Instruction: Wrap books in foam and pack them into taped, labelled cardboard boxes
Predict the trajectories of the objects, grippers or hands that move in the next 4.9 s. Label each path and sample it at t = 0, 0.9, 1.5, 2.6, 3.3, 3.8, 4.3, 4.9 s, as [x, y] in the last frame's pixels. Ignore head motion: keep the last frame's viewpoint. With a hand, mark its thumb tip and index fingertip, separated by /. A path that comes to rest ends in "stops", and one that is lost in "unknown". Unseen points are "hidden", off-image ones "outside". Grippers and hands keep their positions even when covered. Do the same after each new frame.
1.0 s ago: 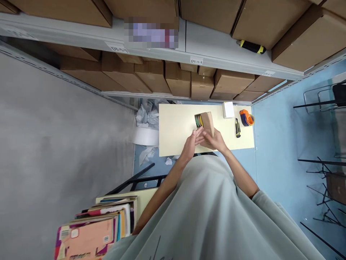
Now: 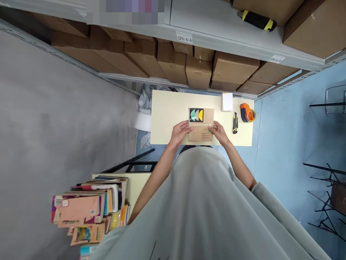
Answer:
tan book with colourful cover design: [201, 125] [203, 122] [195, 129] [192, 124] [198, 123] [192, 122] [186, 114] [185, 110]
left hand: [195, 128]/[191, 122] [198, 125]/[192, 121] [187, 127]/[182, 129] [183, 121]/[181, 118] [194, 122]/[198, 123] [186, 131]/[182, 127] [179, 122]/[178, 117] [134, 129]/[134, 130]
right hand: [208, 126]/[208, 123] [212, 124]/[212, 121] [206, 129]/[205, 130] [206, 123]/[202, 126] [191, 133]/[198, 124] [197, 122]/[196, 120] [189, 115]/[193, 114] [132, 116]/[134, 115]

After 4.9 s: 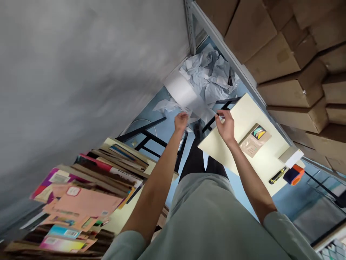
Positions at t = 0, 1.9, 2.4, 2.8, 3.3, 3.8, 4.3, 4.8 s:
white foam wrap sheet: [192, 101] [182, 97] [189, 108] [197, 113] [209, 130] [218, 126] [214, 106] [204, 100]
right hand: [216, 115]/[215, 112] [178, 87]/[182, 92] [202, 96]/[203, 101] [240, 132]/[224, 137] [264, 193]/[256, 181] [280, 160]/[280, 161] [262, 149]/[261, 152] [247, 142]/[253, 145]

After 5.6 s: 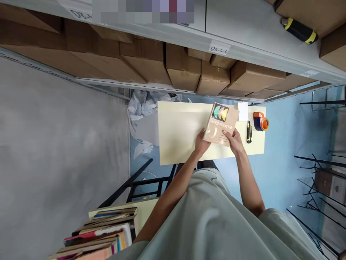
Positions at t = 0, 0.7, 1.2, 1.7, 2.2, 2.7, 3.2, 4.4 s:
tan book with colourful cover design: [221, 124] [210, 126] [211, 125] [211, 125] [212, 125] [212, 126] [213, 126] [210, 126]
left hand: [212, 137]/[213, 131] [205, 133]/[201, 128] [207, 130]/[204, 130] [207, 130]/[204, 132] [207, 134]/[205, 135] [208, 133]/[206, 134] [211, 132]/[209, 132] [205, 136]/[203, 127]
right hand: [224, 131]/[224, 126] [211, 130]/[215, 129] [216, 128]/[217, 127] [216, 128]/[217, 126] [217, 128]/[217, 126] [219, 128]/[219, 127] [217, 130]/[218, 129] [215, 128]/[217, 129]

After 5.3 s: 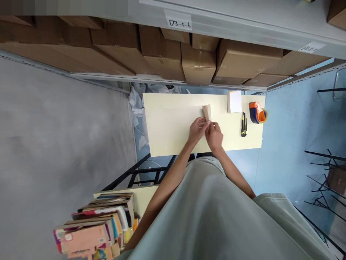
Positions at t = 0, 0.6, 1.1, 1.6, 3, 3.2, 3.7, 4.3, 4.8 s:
tan book with colourful cover design: [207, 116] [198, 121] [197, 121] [197, 120] [206, 124] [196, 122] [187, 124] [191, 126] [204, 128]
white foam wrap sheet: [195, 118] [196, 122] [195, 121] [194, 121] [202, 125] [194, 122] [185, 124] [187, 127] [197, 129]
left hand: [208, 121]/[206, 119] [190, 124]/[189, 119] [187, 123]/[186, 120] [193, 126]/[196, 125] [201, 128]/[200, 123] [193, 128]/[193, 124] [179, 127]/[177, 121] [184, 129]/[183, 124] [200, 131]/[201, 124]
right hand: [208, 127]/[207, 123] [206, 122]/[208, 121] [201, 122]/[207, 122] [191, 125]/[196, 125] [210, 127]/[213, 128] [192, 129]/[197, 128] [190, 128]/[195, 123] [192, 128]/[200, 129] [203, 129]/[209, 130]

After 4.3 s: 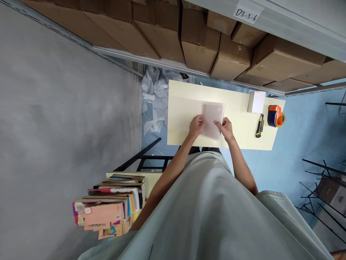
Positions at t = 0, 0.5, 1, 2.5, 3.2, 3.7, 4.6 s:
tan book with colourful cover design: [212, 120] [224, 123] [204, 115] [206, 119] [219, 116] [224, 119] [225, 119]
white foam wrap sheet: [210, 120] [221, 122] [202, 114] [204, 119] [218, 115] [220, 118] [216, 118]
black and yellow utility knife: [259, 126] [259, 126] [259, 126] [259, 126] [259, 126] [259, 126] [230, 120]
left hand: [204, 121]/[203, 116] [218, 126]/[219, 119] [195, 123]/[199, 119] [198, 124]/[197, 119] [217, 123]/[216, 118] [208, 120]/[209, 116] [209, 108]/[208, 107]
right hand: [215, 121]/[222, 123] [225, 125]/[231, 126] [196, 120]/[201, 121] [211, 121]/[215, 123] [221, 119]/[223, 120] [235, 122]/[233, 122] [229, 122]/[228, 121]

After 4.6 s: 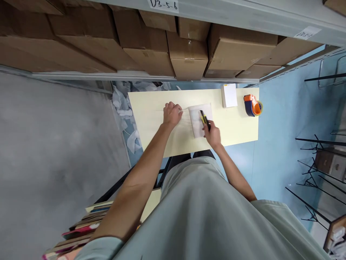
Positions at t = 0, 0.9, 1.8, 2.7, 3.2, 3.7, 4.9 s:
tan book with colourful cover design: [201, 121] [201, 121] [201, 121] [201, 121] [201, 121] [199, 122] [175, 137]
white foam wrap sheet: [194, 121] [195, 119] [197, 121] [198, 120] [201, 120] [199, 122] [175, 138]
black and yellow utility knife: [205, 121] [188, 114] [216, 139] [231, 119] [233, 123] stops
left hand: [182, 112]/[182, 111] [184, 109]/[182, 110] [181, 110]/[181, 108] [177, 134]/[178, 135] [185, 130]/[186, 128] [193, 124]/[192, 122] [159, 143]/[162, 134]
right hand: [204, 123]/[205, 122] [187, 122]/[188, 112] [216, 143]/[216, 140] [231, 122]/[230, 122] [219, 122]/[221, 118] [201, 124]/[206, 122] [182, 139]/[180, 134]

